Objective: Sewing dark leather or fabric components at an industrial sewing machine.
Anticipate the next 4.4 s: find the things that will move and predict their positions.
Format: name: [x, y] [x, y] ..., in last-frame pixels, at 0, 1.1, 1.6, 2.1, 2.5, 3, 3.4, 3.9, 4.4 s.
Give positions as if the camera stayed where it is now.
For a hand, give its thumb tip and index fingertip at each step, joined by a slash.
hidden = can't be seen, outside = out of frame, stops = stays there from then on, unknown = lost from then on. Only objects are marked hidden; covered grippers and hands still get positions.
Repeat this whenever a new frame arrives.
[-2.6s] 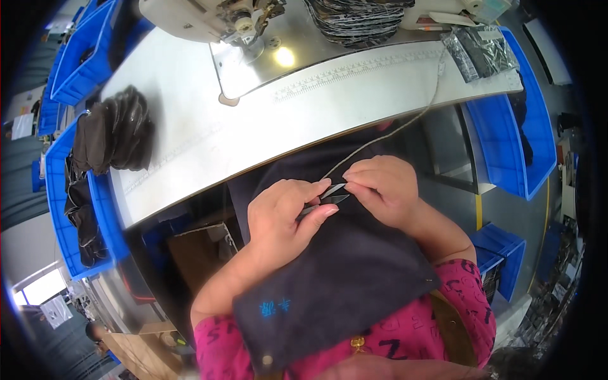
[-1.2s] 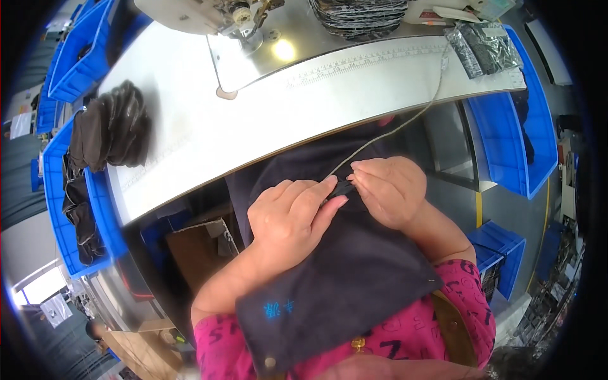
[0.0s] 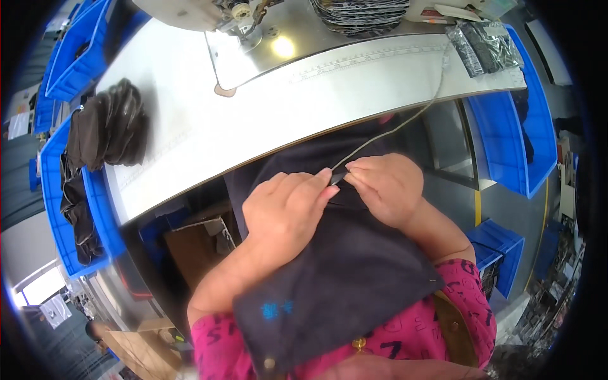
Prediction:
thread snips with orange handle: [334, 180] [325, 194] [341, 216] [336, 223] [331, 223] [311, 199] [293, 192] [286, 207] [324, 218]
left hand: [331, 188]/[327, 171] [336, 204]/[327, 176] [346, 225]/[341, 203] [337, 229]/[332, 212] [336, 232]/[330, 210] [319, 205]/[310, 185] [300, 197]/[290, 179] [293, 220]/[292, 190] [315, 230]/[320, 204]
right hand: [349, 178]/[357, 172] [351, 189]/[347, 182] [358, 206]/[367, 197] [366, 220]/[380, 218] [359, 210]/[377, 207] [339, 181]/[343, 190] [322, 177]/[318, 182] [328, 240]/[338, 220] [344, 235]/[346, 217]

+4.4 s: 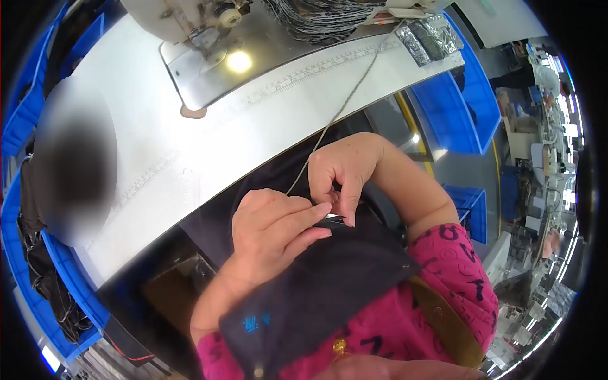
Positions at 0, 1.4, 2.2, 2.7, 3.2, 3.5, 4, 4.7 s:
thread snips with orange handle: [330, 220] [329, 227] [330, 225] [280, 207] [281, 155] [291, 98] [296, 82] [258, 38]
left hand: [321, 234]/[325, 208] [323, 238]/[324, 215] [319, 235]/[323, 215] [288, 217]/[286, 196] [270, 163]/[266, 138] [236, 99]/[221, 75] [221, 97]/[209, 82] [230, 95]/[217, 79]
right hand: [350, 230]/[343, 214] [346, 237]/[331, 225] [346, 234]/[326, 222] [293, 208]/[273, 191] [285, 175]/[268, 149] [301, 108]/[288, 88] [305, 92]/[300, 71] [264, 51]/[264, 36]

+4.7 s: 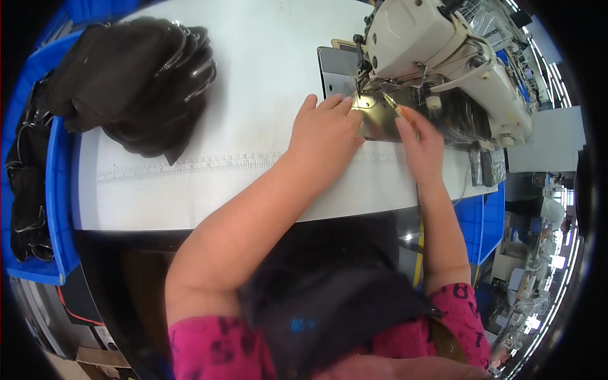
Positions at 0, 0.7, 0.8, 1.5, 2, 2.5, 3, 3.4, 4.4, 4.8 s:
thread snips with orange handle: [397, 107] [389, 99] [389, 99] [391, 100] [394, 101] [391, 99] [398, 102] [391, 100] [390, 97] [400, 105]
right hand: [397, 121]/[399, 108] [392, 112]/[394, 98] [392, 111]/[393, 97] [393, 114]/[395, 100] [395, 114]/[397, 102] [392, 111]/[396, 98] [398, 114]/[400, 102] [392, 112]/[395, 99] [392, 110]/[394, 98] [399, 116]/[402, 104]

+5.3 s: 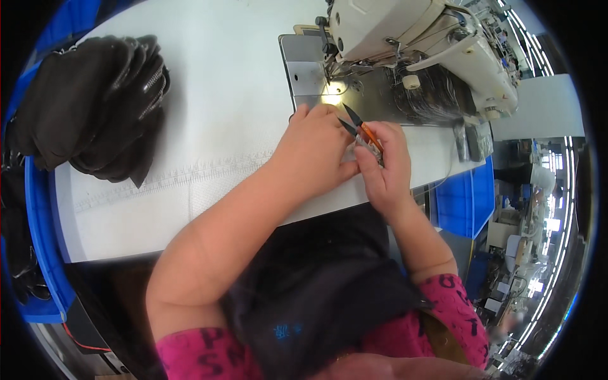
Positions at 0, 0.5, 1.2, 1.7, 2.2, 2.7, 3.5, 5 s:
thread snips with orange handle: [364, 134] [386, 151] [371, 107] [357, 78] stops
left hand: [353, 158]/[348, 137] [365, 179]/[360, 168] [360, 157]/[356, 133] [336, 133]/[333, 96] [336, 134]/[333, 100] stops
right hand: [353, 149]/[362, 123] [372, 176]/[383, 131] [372, 124]/[370, 99] [356, 84]/[363, 82] [358, 84]/[362, 80] [356, 81]/[358, 76] stops

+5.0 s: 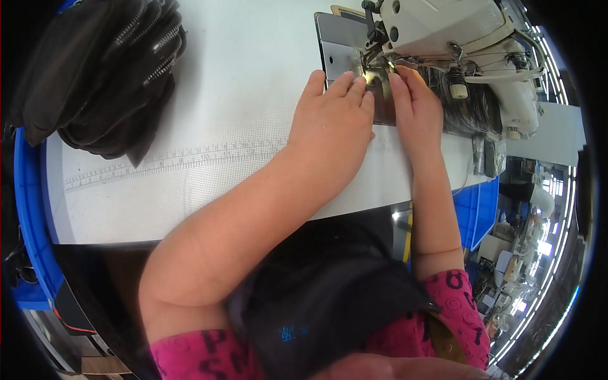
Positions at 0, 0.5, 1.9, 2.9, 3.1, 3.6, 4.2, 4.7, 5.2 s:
thread snips with orange handle: [391, 67] [393, 66] [390, 64] [376, 95] [363, 86] [358, 80] [367, 86] [345, 81] [344, 77]
left hand: [362, 127]/[364, 93] [363, 127]/[363, 94] [363, 127]/[363, 94] [333, 80]/[326, 69] [327, 78]/[323, 73] [327, 80]/[327, 68] [319, 76]/[323, 74] [321, 73]/[319, 70] [323, 72]/[323, 69]
right hand: [393, 75]/[392, 69] [394, 75]/[394, 71] [390, 74]/[391, 66] [376, 108]/[379, 86] [366, 101]/[372, 80] [360, 94]/[368, 81] [370, 99]/[377, 90] [359, 106]/[360, 93] [359, 104]/[360, 88]

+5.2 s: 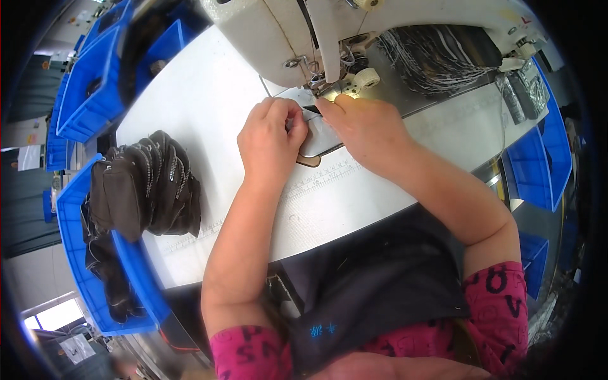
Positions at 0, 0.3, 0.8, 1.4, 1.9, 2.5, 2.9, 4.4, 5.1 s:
thread snips with orange handle: [313, 109] [319, 109] [336, 122] [349, 144] [366, 137] [471, 110] hidden [509, 129] [509, 129]
plaid fabric panel: hidden hidden hidden hidden hidden hidden [446, 41] [320, 177] [292, 175]
left hand: [295, 116]/[292, 115] [291, 116]/[287, 114] [279, 109]/[277, 110] [292, 109]/[295, 90] [271, 114]/[270, 111] [280, 114]/[273, 113] [264, 109]/[261, 113] [269, 158]/[266, 151] [131, 207]/[118, 199]
right hand: [342, 123]/[332, 111] [338, 122]/[337, 113] [341, 137]/[339, 114] [349, 157]/[344, 132] [364, 150]/[362, 125] [475, 119]/[476, 103] [452, 54]/[454, 46] [324, 212]/[310, 184] [310, 194]/[299, 169]

